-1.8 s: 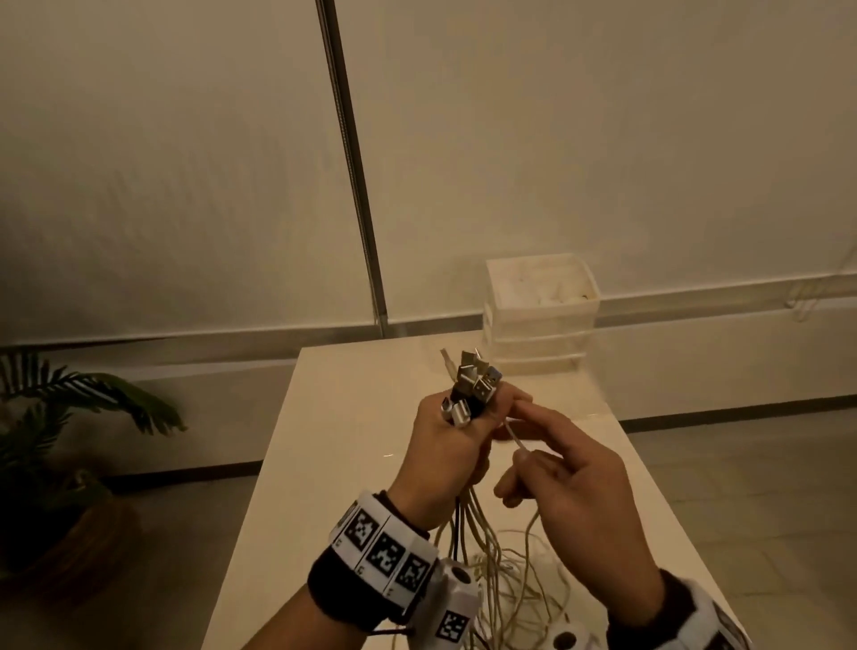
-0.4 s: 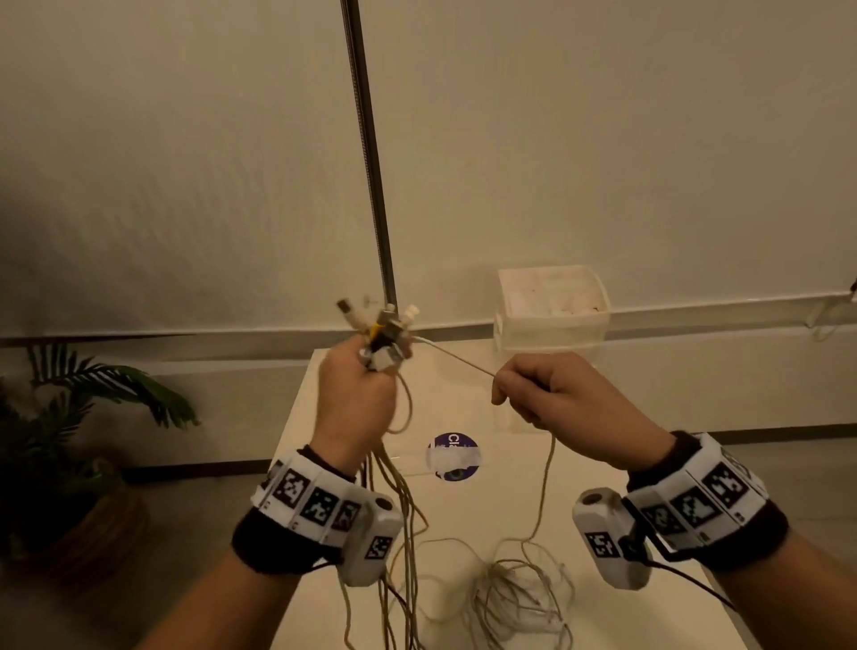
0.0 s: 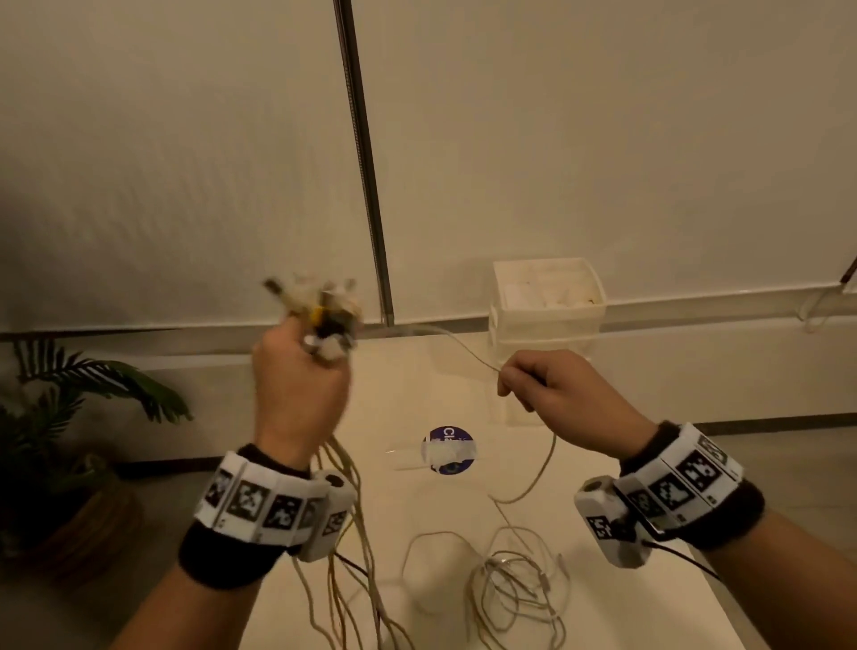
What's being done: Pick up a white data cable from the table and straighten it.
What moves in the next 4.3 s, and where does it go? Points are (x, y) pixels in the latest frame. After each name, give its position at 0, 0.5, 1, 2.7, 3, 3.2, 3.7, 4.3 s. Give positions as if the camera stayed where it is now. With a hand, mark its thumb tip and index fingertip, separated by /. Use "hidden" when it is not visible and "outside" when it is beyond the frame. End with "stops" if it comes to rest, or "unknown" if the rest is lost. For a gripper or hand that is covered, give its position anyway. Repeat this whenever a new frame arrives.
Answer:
bundle of data cables: (332, 449) (415, 468) (396, 453) hidden hidden (328, 507) (356, 489) (419, 438)
white data cable: (502, 375) (505, 393) (490, 360) hidden hidden (389, 634) (425, 575) hidden
white data cable: (520, 587) (520, 587) (520, 587) (520, 587) (520, 587) (520, 587) (520, 587) (503, 479)
left hand: (351, 324)/(352, 307) (443, 368)/(463, 376) (445, 349)/(454, 336) unknown
right hand: (504, 372)/(501, 399) (486, 361)/(469, 385) (506, 364)/(495, 389) unknown

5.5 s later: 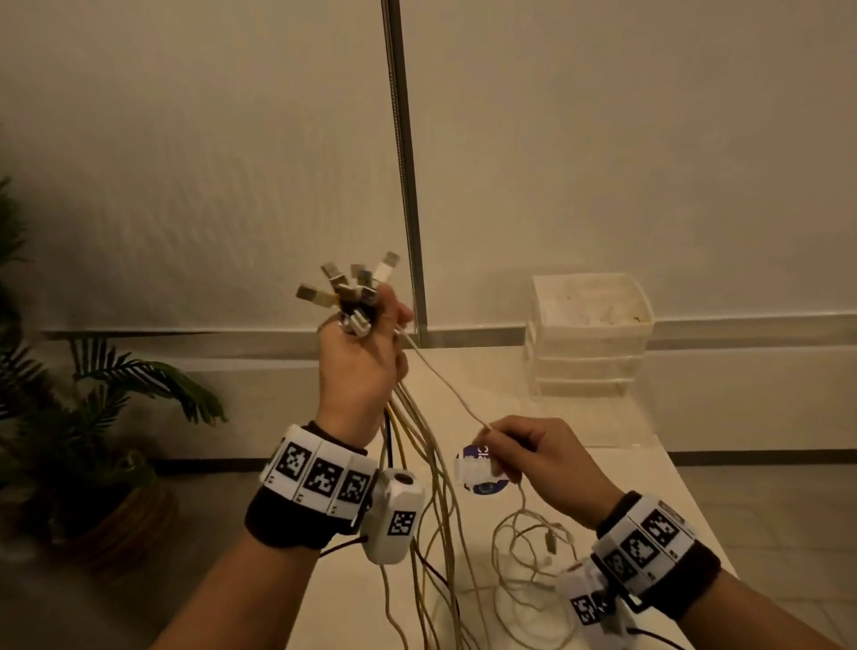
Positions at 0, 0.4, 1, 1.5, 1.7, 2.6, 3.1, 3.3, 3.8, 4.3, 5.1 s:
bundle of data cables: (406, 422) (425, 457) (407, 437) (368, 431) (357, 437) (444, 489) (410, 440) (368, 423) (432, 489) (433, 483) (402, 480)
white data cable: (509, 469) (524, 475) (520, 441) (510, 452) (522, 448) (524, 463) (507, 441) (523, 441) (513, 438) (506, 425) (478, 429)
white data cable: (533, 570) (534, 551) (539, 524) (536, 544) (512, 523) (525, 518) (532, 523) (531, 523) (523, 506) (511, 505) (493, 528)
left hand: (389, 286)/(408, 313) (471, 331)/(464, 364) (414, 308)/(423, 337) (319, 295)/(334, 308) (348, 298)/(359, 328) (511, 398)/(506, 396) (403, 305)/(406, 308) (361, 285)/(360, 294) (500, 408)/(499, 396) (444, 382)/(463, 392) (416, 369)/(436, 364)
right hand: (489, 437)/(478, 450) (502, 427)/(515, 457) (514, 431)/(516, 457) (513, 460)/(515, 475) (522, 460)/(522, 474) (505, 430)/(495, 428) (505, 462)/(510, 471) (525, 466)/(523, 474) (511, 444)/(501, 444) (513, 443)/(501, 442) (481, 448)/(478, 443)

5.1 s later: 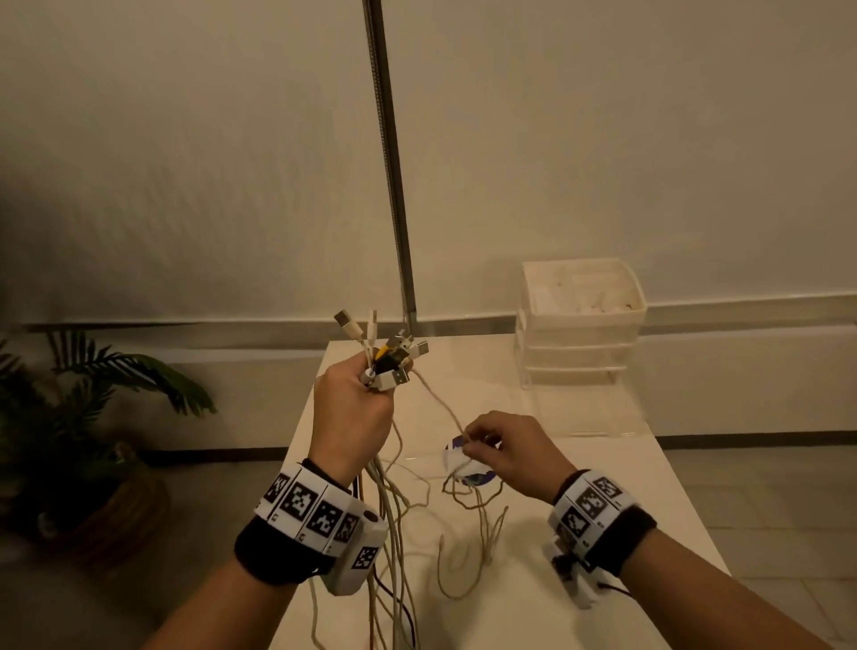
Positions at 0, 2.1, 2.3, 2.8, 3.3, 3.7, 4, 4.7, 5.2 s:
bundle of data cables: (378, 485) hidden (330, 604) (340, 561) (384, 526) (388, 498) (402, 502) (411, 559) (428, 516)
white data cable: (475, 529) (494, 564) (494, 564) (474, 539) (492, 466) (491, 527) (470, 521) (492, 426) (489, 422)

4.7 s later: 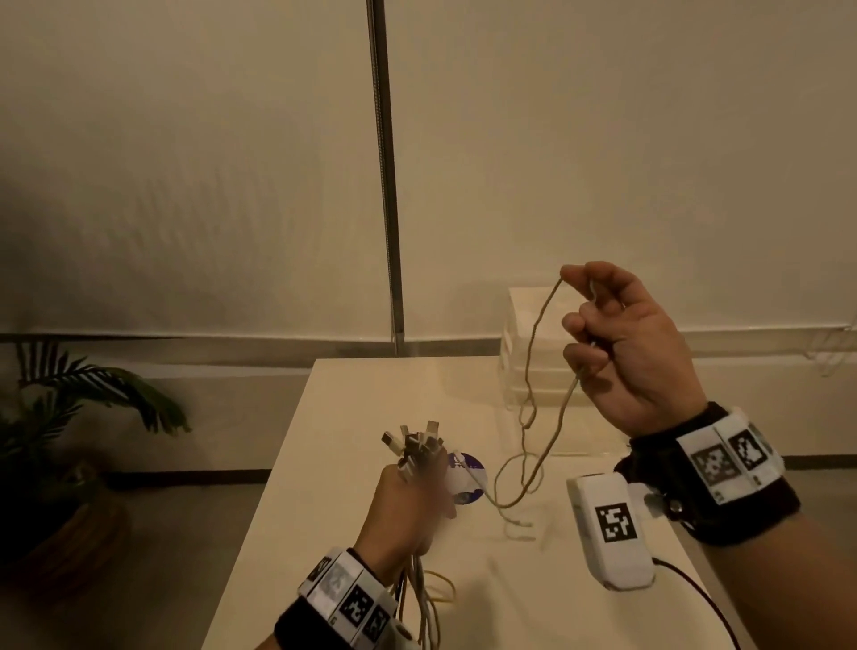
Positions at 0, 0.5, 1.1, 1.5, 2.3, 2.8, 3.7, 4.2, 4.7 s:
bundle of data cables: (415, 566) (433, 522) (429, 490) (337, 512) (346, 479) (382, 541) (355, 514) (417, 527) (354, 509)
white data cable: (536, 409) (531, 407) (481, 522) (518, 486) (564, 437) (562, 447) (544, 431) (560, 431) (559, 429)
left hand: (440, 451)/(451, 512) (440, 407)/(452, 441) (427, 374)/(438, 408) (397, 412)/(379, 425) (361, 354)/(364, 369) (450, 422)/(460, 418) (384, 382)/(391, 381) (440, 419)/(471, 423) (357, 377)/(360, 392)
right hand: (583, 309)/(589, 267) (613, 335)/(625, 294) (441, 461)/(428, 440) (531, 496)/(550, 531) (532, 422)/(539, 459) (508, 423)/(521, 459) (519, 432)/(520, 466) (513, 417)/(507, 456) (552, 427)/(549, 465)

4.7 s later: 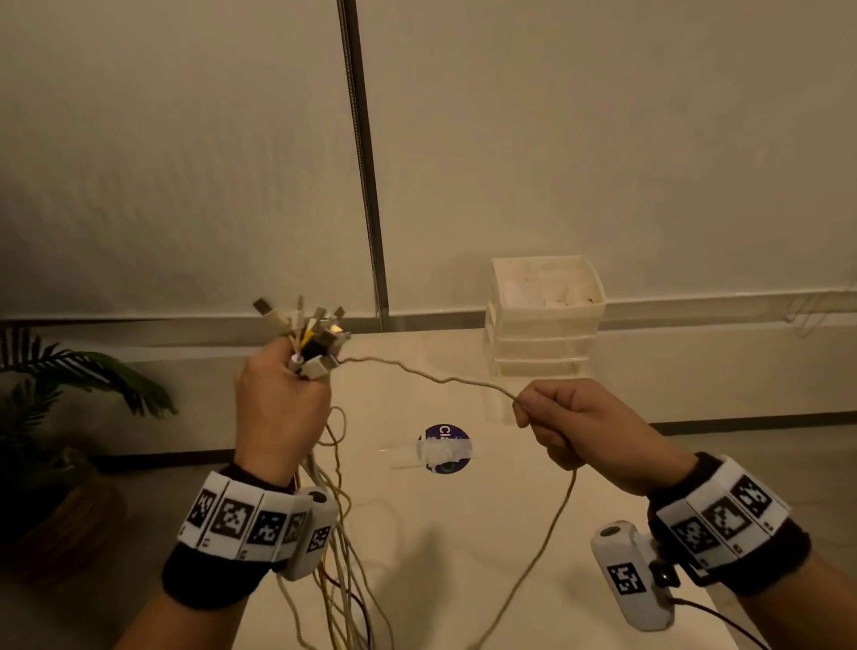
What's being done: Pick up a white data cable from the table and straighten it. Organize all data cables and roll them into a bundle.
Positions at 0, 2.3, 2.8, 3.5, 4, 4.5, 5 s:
bundle of data cables: (325, 482) hidden hidden (427, 392) (419, 405) (386, 361) (379, 399)

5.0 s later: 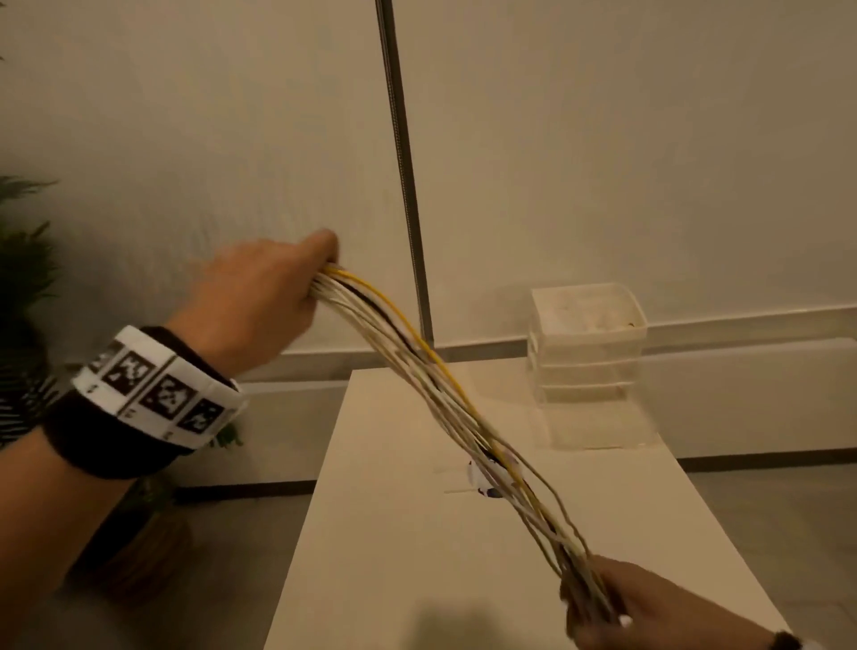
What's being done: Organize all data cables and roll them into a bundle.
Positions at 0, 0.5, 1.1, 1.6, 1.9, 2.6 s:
bundle of data cables: (449, 402) (514, 366) (490, 378) (525, 359) (501, 366) (547, 368)
left hand: (304, 288)/(322, 270) (451, 293)/(464, 291) (392, 307)/(419, 304) (414, 336)/(425, 343) (400, 329)/(413, 321) (477, 359)/(494, 363)
right hand: (559, 615)/(572, 609) (469, 354)/(504, 383) (474, 460)/(532, 481) (523, 394)/(527, 438) (527, 405)/(549, 447) (568, 383)/(524, 343)

